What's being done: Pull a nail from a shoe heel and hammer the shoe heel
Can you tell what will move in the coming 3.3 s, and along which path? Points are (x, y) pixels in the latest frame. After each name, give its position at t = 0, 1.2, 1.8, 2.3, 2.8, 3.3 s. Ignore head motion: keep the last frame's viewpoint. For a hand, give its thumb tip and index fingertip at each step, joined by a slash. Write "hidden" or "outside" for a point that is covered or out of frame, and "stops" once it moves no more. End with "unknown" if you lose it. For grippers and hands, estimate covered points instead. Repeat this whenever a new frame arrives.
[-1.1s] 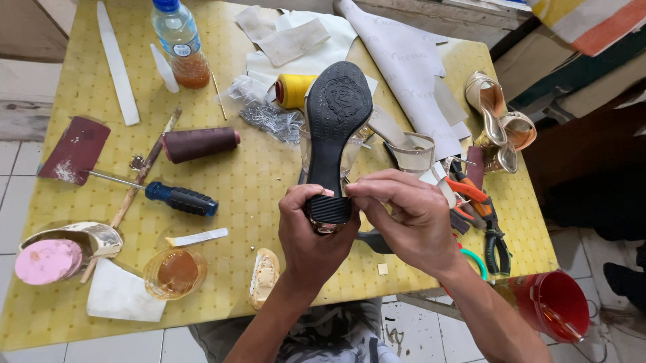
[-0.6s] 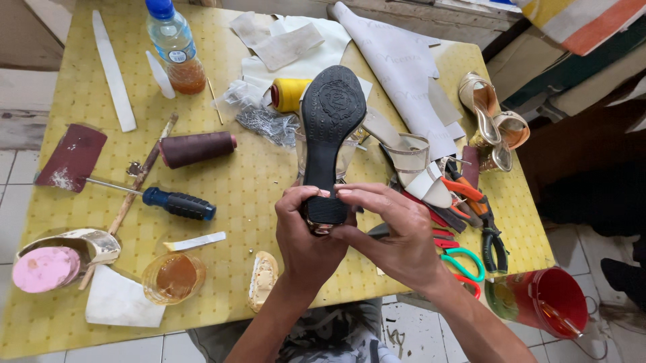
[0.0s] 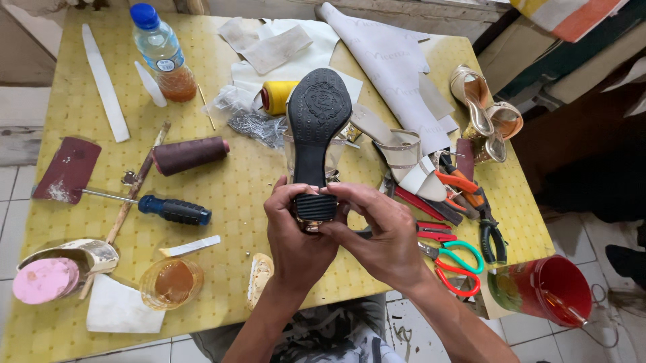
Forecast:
black-soled heeled shoe: (315, 146) (337, 142) (325, 141) (323, 143) (316, 142) (310, 143)
beige strappy sandal with gold heel: (396, 151) (396, 151) (403, 149) (405, 101) (388, 94) (388, 94)
cobbler's hammer: (424, 201) (424, 201) (424, 201) (424, 201) (414, 186) (484, 129)
left hand: (347, 204)/(303, 191) (333, 190)/(329, 193) (329, 201)/(328, 202) stops
right hand: (324, 224)/(334, 186) (338, 220)/(339, 193) (408, 162)/(414, 149) (408, 109)/(407, 100) (406, 194)/(411, 187) (483, 150)/(470, 158)

